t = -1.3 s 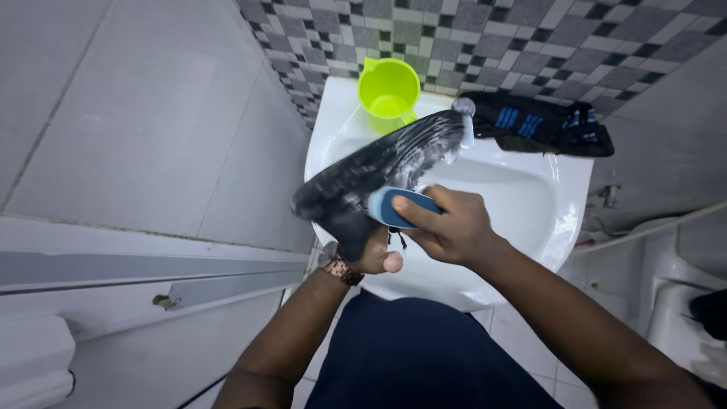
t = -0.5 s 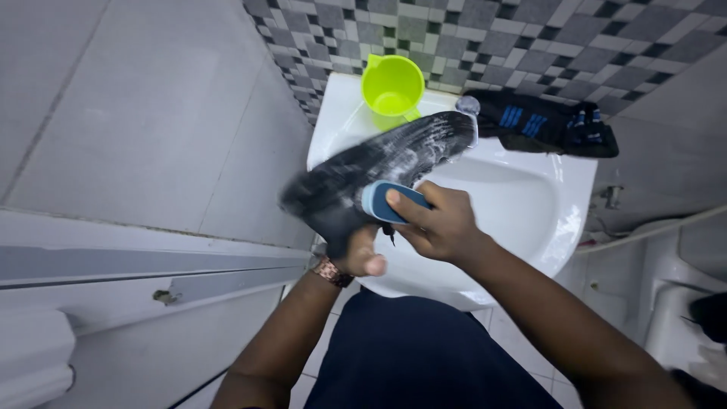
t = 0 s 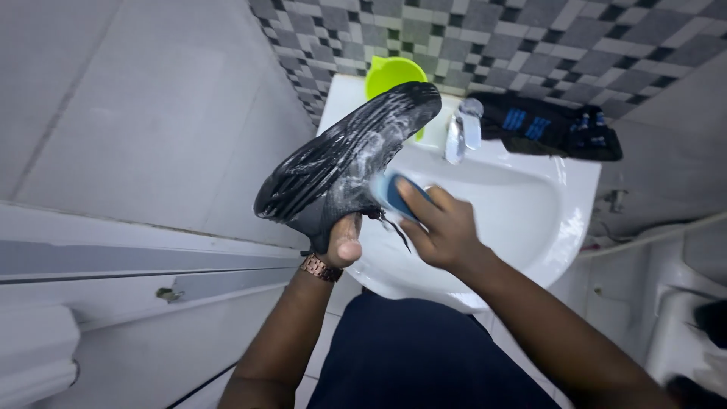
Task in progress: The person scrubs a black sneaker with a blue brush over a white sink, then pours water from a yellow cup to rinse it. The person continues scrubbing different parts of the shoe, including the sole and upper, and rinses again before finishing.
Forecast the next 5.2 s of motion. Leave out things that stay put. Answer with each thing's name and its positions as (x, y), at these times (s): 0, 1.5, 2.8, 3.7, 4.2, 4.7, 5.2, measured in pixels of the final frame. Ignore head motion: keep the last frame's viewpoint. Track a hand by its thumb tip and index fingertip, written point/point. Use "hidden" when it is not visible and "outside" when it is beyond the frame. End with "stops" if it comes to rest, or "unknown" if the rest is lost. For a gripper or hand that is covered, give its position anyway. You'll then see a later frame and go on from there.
blue scrub brush: (400, 195) (379, 152) (442, 124) (417, 128) (423, 121) (398, 187) (392, 193)
left hand: (354, 247)/(377, 192) (319, 198)/(353, 170) (319, 187)/(354, 154) (309, 181)/(346, 147) (322, 186)/(351, 155) (371, 193)/(367, 179) (379, 199)/(384, 186)
right hand: (395, 222)/(393, 188) (382, 175)/(380, 134) (430, 147)/(443, 108) (419, 162)/(431, 126) (426, 158)/(432, 120) (406, 210)/(409, 167) (386, 217)/(377, 181)

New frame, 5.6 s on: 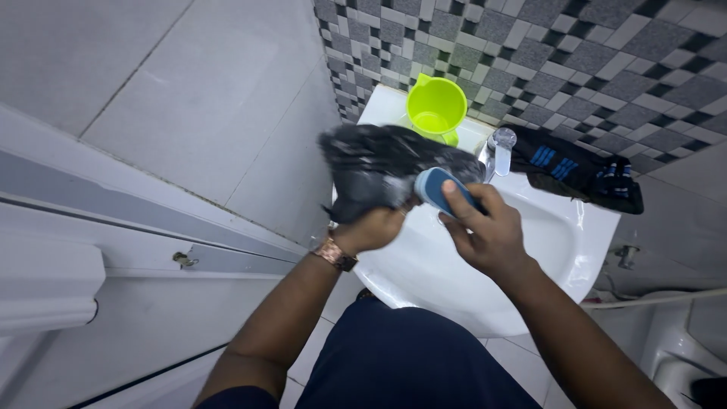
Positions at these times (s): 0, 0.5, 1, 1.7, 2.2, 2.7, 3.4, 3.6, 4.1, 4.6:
black soapy sneaker: (390, 166) (395, 171) (388, 172) (387, 173) (376, 178) (416, 195) (405, 163) (408, 166) (391, 135) (379, 133)
blue scrub brush: (445, 192) (419, 202) (426, 199) (418, 208) (436, 206) (441, 188) (424, 192) (424, 159) (419, 168) (427, 154)
left hand: (409, 203)/(422, 197) (410, 212)/(422, 198) (414, 207)/(427, 188) (415, 200)/(419, 172) (398, 203)/(411, 190) (418, 207)/(410, 176) (373, 164)/(394, 159) (410, 181)/(422, 171) (398, 163)/(412, 149) (408, 165)/(423, 155)
right hand: (434, 216)/(434, 181) (426, 225)/(420, 197) (436, 205)/(427, 192) (429, 209)/(422, 201) (442, 214)/(435, 196) (438, 203)/(456, 168) (421, 215)/(433, 181) (423, 187)/(437, 152) (422, 199)/(436, 157) (427, 182)/(443, 138)

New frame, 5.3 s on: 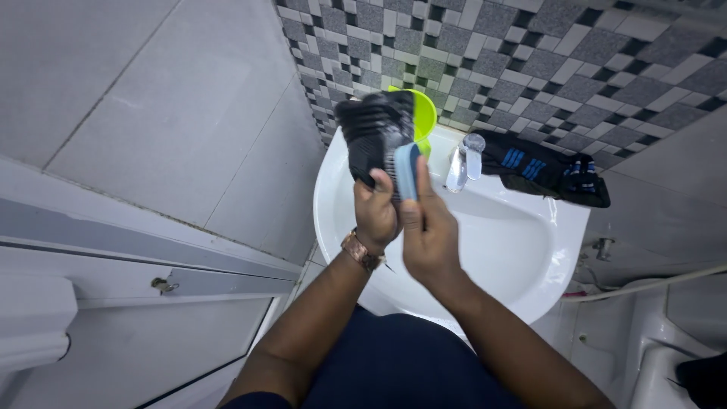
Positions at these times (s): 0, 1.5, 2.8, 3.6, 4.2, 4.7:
black soapy sneaker: (376, 134) (406, 153) (404, 248) (330, 184) (329, 183) (304, 186)
blue scrub brush: (406, 174) (429, 177) (449, 224) (389, 220) (392, 199) (383, 203)
left hand: (375, 167)/(397, 145) (369, 148)/(393, 141) (372, 226)/(402, 232) (343, 177)/(360, 171) (365, 185)/(382, 180) (351, 181)/(375, 178)
right hand: (412, 193)/(427, 148) (426, 206)/(444, 169) (456, 229)/(459, 204) (395, 242)/(402, 204) (399, 221)/(406, 180) (385, 225)/(395, 183)

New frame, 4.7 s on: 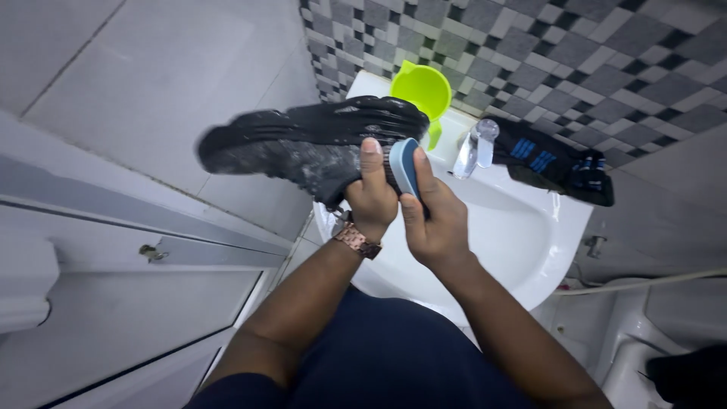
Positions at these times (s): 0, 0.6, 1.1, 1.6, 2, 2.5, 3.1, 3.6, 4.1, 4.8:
black soapy sneaker: (318, 145) (326, 147) (324, 137) (340, 139) (345, 117) (361, 112) (374, 133) (371, 136) (372, 139) (377, 149)
blue scrub brush: (406, 170) (420, 162) (422, 196) (431, 168) (415, 174) (423, 180) (439, 176) (443, 149) (448, 131) (462, 123)
left hand: (370, 144)/(395, 144) (378, 153)/(393, 138) (353, 131)/(386, 123) (357, 128)/(382, 114) (390, 131)/(407, 148) (395, 126)/(413, 162) (396, 149)/(422, 161) (402, 147)/(416, 184) (403, 144)/(415, 182) (412, 151)/(411, 190)
right hand: (405, 194)/(422, 149) (416, 193)/(437, 149) (428, 214)/(443, 171) (433, 198)/(449, 154) (419, 207)/(430, 159) (415, 206)/(431, 163) (430, 200)/(444, 154) (441, 184)/(455, 137) (446, 166)/(463, 122) (468, 155)/(492, 112)

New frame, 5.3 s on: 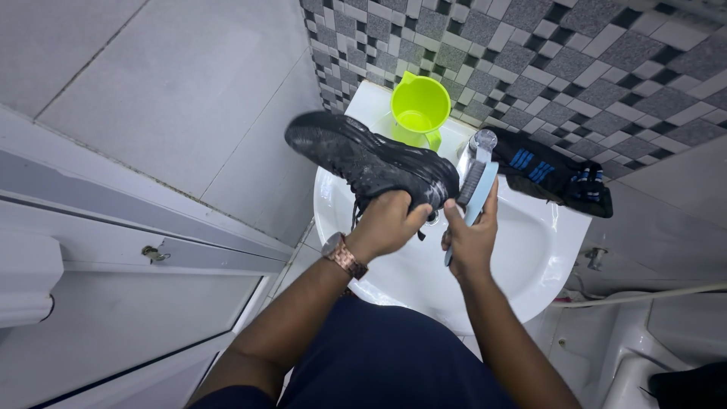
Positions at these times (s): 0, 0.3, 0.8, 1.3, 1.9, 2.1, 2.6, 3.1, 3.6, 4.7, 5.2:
black soapy sneaker: (373, 162) (388, 151) (385, 166) (351, 174) (330, 166) (325, 156) (323, 152) (308, 144) (324, 165) (315, 158) (323, 159)
blue scrub brush: (477, 193) (453, 208) (425, 218) (400, 207) (441, 238) (435, 241) (404, 210) (463, 122) (449, 114) (419, 113) (456, 109)
yellow-green plastic cup: (420, 107) (420, 107) (420, 107) (403, 194) (457, 219) (438, 210) (394, 200) (408, 122) (410, 114) (389, 116) (430, 110)
left hand: (426, 209)/(406, 217) (403, 196)/(393, 167) (375, 229)/(373, 206) (350, 188)/(352, 180) (324, 193)/(330, 183) (317, 187)/(321, 171) (312, 181)/(322, 166) (296, 182)/(307, 163) (287, 181)/(312, 166) (317, 221)/(306, 182) (303, 198)/(314, 179)
right hand: (444, 205)/(492, 172) (425, 217)/(470, 189) (421, 216)/(412, 210) (394, 212)/(399, 192) (446, 254)/(457, 244) (447, 255)/(451, 240) (418, 221)/(415, 210) (445, 140)/(454, 133) (439, 132)/(454, 125) (417, 130)/(424, 119) (432, 130)/(446, 111)

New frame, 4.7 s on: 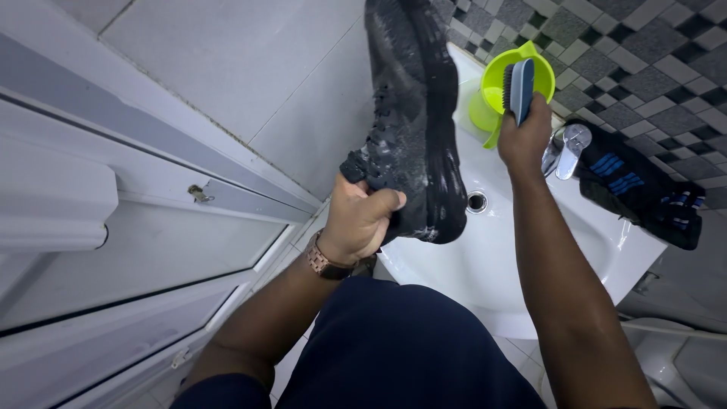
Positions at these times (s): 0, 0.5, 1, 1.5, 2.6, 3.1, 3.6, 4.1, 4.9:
black soapy sneaker: (415, 123) (433, 125) (447, 107) (442, 91) (528, 81) (515, 77) (519, 75) (519, 79) (531, 79)
blue scrub brush: (519, 92) (581, 96) (478, 208) (480, 208) (496, 172) (509, 180) (521, 198) (528, 188) (546, 180)
yellow-green plastic cup: (511, 89) (609, 90) stops
left hand: (399, 195)/(397, 148) (398, 167)/(414, 147) (410, 140)/(439, 112) (404, 144)/(435, 109) (457, 164)/(489, 144) (455, 151)/(493, 143) (458, 162)/(483, 127) (458, 162)/(489, 133) (479, 172)/(503, 157)
right hand: (510, 111)/(523, 100) (541, 115)/(564, 95) (473, 237)/(494, 191) (463, 232)/(484, 185) (479, 201)/(520, 161) (489, 204)/(532, 166) (500, 208)/(547, 165) (506, 207)/(555, 159) (519, 197)/(573, 145)

